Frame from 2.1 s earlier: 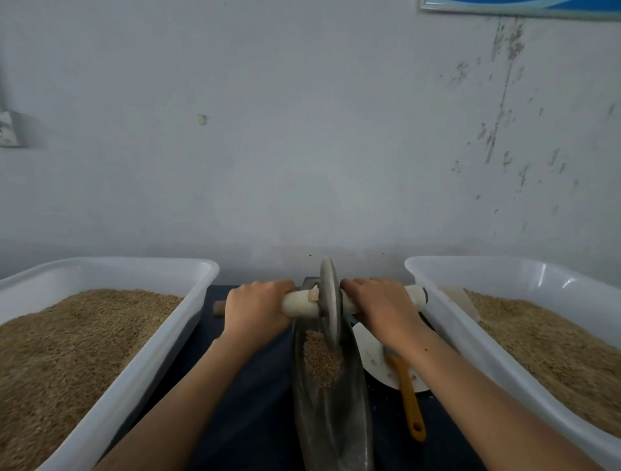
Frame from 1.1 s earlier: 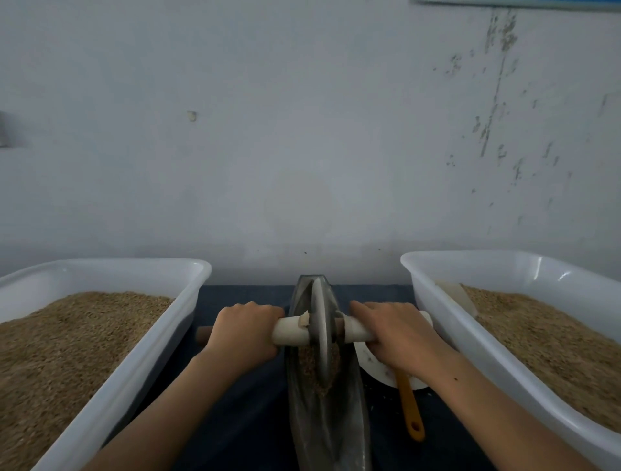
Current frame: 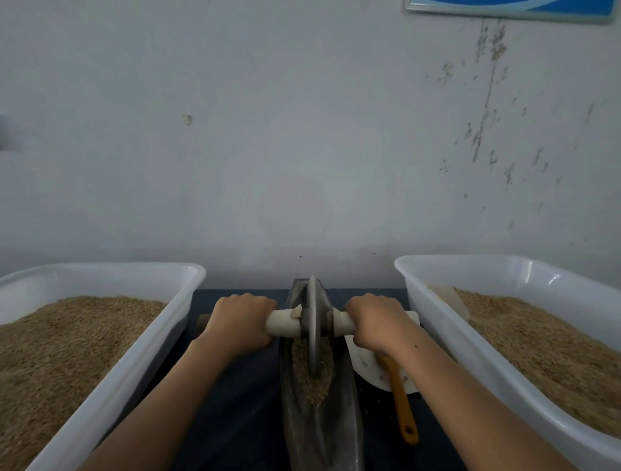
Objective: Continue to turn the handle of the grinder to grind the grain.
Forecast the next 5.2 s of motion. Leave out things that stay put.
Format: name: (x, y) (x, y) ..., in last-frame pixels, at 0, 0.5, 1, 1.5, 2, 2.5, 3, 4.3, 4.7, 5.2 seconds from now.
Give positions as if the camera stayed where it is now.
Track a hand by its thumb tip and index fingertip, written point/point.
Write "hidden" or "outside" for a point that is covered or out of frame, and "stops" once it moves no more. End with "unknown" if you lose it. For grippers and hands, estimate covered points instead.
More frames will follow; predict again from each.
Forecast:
metal grinding wheel with white axle handle: (313, 323) (316, 334) (315, 326) (315, 323) (317, 338) (314, 326) (316, 323) (316, 336) (315, 324) (314, 325)
left hand: (277, 325)/(276, 311) (267, 345)/(275, 325) (274, 331)/(276, 318) (276, 325)/(275, 313) (266, 359)/(265, 335) (269, 335)/(268, 316) (268, 325)/(264, 309) (267, 355)/(270, 329) (273, 326)/(272, 310) (271, 328)/(268, 312)
right hand: (357, 327)/(348, 318) (363, 342)/(344, 326) (356, 327)/(339, 317) (354, 322)/(339, 316) (361, 351)/(347, 334) (357, 328)/(341, 316) (358, 322)/(348, 312) (360, 345)/(346, 328) (352, 323)/(341, 313) (355, 324)/(341, 314)

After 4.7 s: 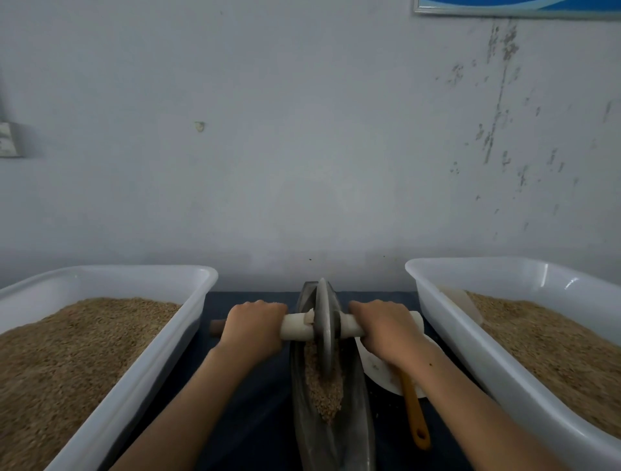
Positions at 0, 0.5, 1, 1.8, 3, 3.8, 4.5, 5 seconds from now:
metal grinding wheel with white axle handle: (325, 326) (325, 327) (326, 341) (326, 337) (326, 337) (327, 338) (328, 337) (327, 333)
left hand: (284, 328)/(283, 312) (282, 330)/(279, 315) (275, 361)/(275, 335) (277, 354)/(276, 327) (276, 356)/(278, 331) (277, 359)/(277, 332) (278, 352)/(277, 328) (278, 349)/(277, 325)
right hand: (362, 326)/(351, 316) (365, 326)/(351, 316) (372, 350)/(357, 334) (372, 344)/(358, 331) (371, 344)/(354, 330) (370, 343)/(355, 331) (370, 343)/(354, 327) (369, 335)/(354, 325)

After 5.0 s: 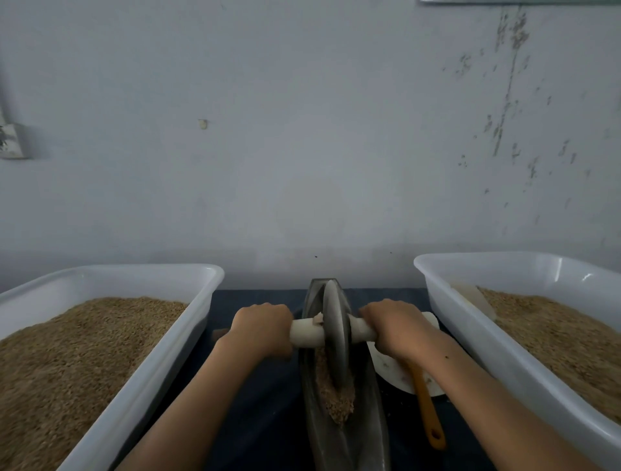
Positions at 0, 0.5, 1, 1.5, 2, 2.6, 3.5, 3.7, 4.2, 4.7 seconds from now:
left hand: (286, 348)/(285, 323) (290, 322)/(289, 306) (287, 350)/(285, 326) (288, 344)/(287, 320) (290, 323)/(290, 312) (288, 328)/(287, 312) (289, 331)/(288, 312) (286, 360)/(283, 333) (287, 327)/(287, 310) (289, 326)/(287, 310)
right hand: (379, 333)/(363, 323) (372, 317)/(359, 308) (379, 337)/(366, 328) (377, 335)/(360, 322) (367, 317)/(356, 310) (371, 319)/(361, 312) (370, 324)/(359, 315) (379, 346)/(366, 332) (371, 322)/(360, 317) (371, 322)/(359, 317)

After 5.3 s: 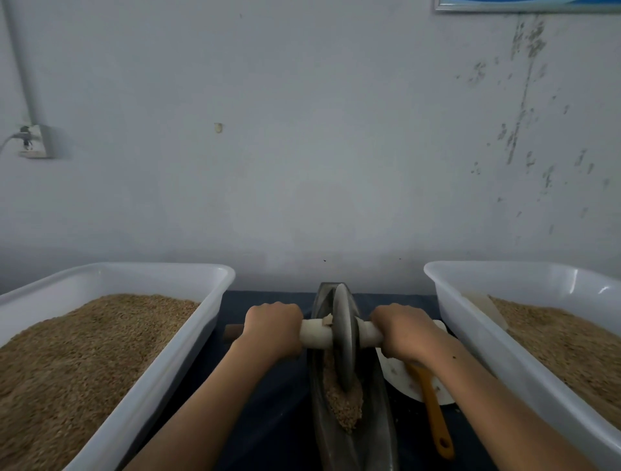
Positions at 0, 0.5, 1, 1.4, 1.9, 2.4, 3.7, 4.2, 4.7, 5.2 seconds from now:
left hand: (294, 340)/(291, 319) (295, 358)/(292, 330) (299, 325)/(298, 311) (296, 347)/(294, 324) (293, 355)/(293, 327) (299, 325)/(299, 311) (299, 330)/(298, 313) (294, 353)/(294, 328) (296, 340)/(295, 318) (298, 326)/(297, 310)
right hand: (385, 338)/(374, 330) (388, 346)/(378, 337) (379, 328)/(368, 319) (386, 340)/(377, 333) (387, 343)/(376, 334) (374, 322)/(366, 317) (382, 327)/(372, 322) (385, 345)/(377, 336) (382, 332)/(373, 325) (375, 321)/(368, 314)

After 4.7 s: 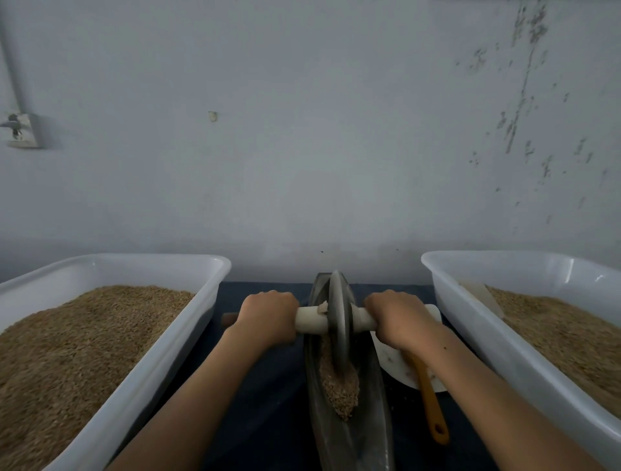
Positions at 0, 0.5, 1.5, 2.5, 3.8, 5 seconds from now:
left hand: (293, 329)/(292, 308) (295, 315)/(293, 300) (291, 335)/(290, 312) (292, 334)/(290, 312) (291, 346)/(290, 321) (294, 317)/(295, 302)
right hand: (379, 321)/(370, 314) (372, 310)/(365, 304) (380, 329)/(373, 319) (379, 327)/(373, 319) (384, 340)/(373, 326) (369, 322)/(372, 308)

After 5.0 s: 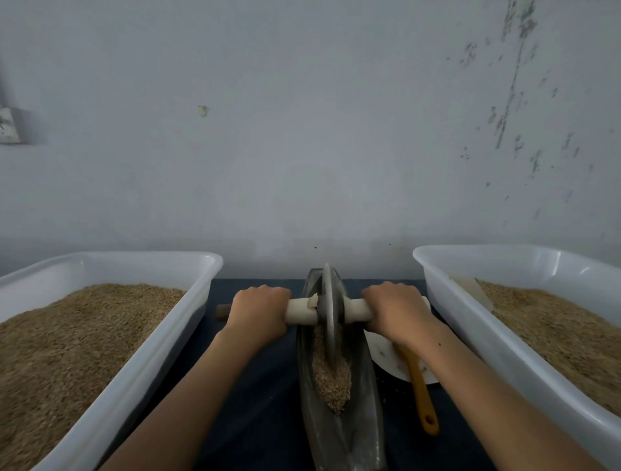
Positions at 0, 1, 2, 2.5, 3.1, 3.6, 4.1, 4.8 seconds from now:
metal grinding wheel with white axle handle: (330, 311) (333, 324) (332, 311) (333, 324) (334, 324) (332, 310) (333, 317) (333, 320)
left hand: (287, 313)/(288, 298) (281, 342)/(283, 316) (287, 312)/(287, 297) (282, 343)/(281, 318) (280, 343)/(281, 318) (285, 310)/(286, 297) (285, 325)/(285, 306) (285, 332)/(283, 311)
right hand: (361, 316)/(364, 303) (372, 342)/(367, 323) (367, 312)/(363, 305) (373, 341)/(366, 324) (373, 338)/(365, 323) (365, 310)/(361, 308) (369, 330)/(366, 316) (369, 332)/(362, 320)

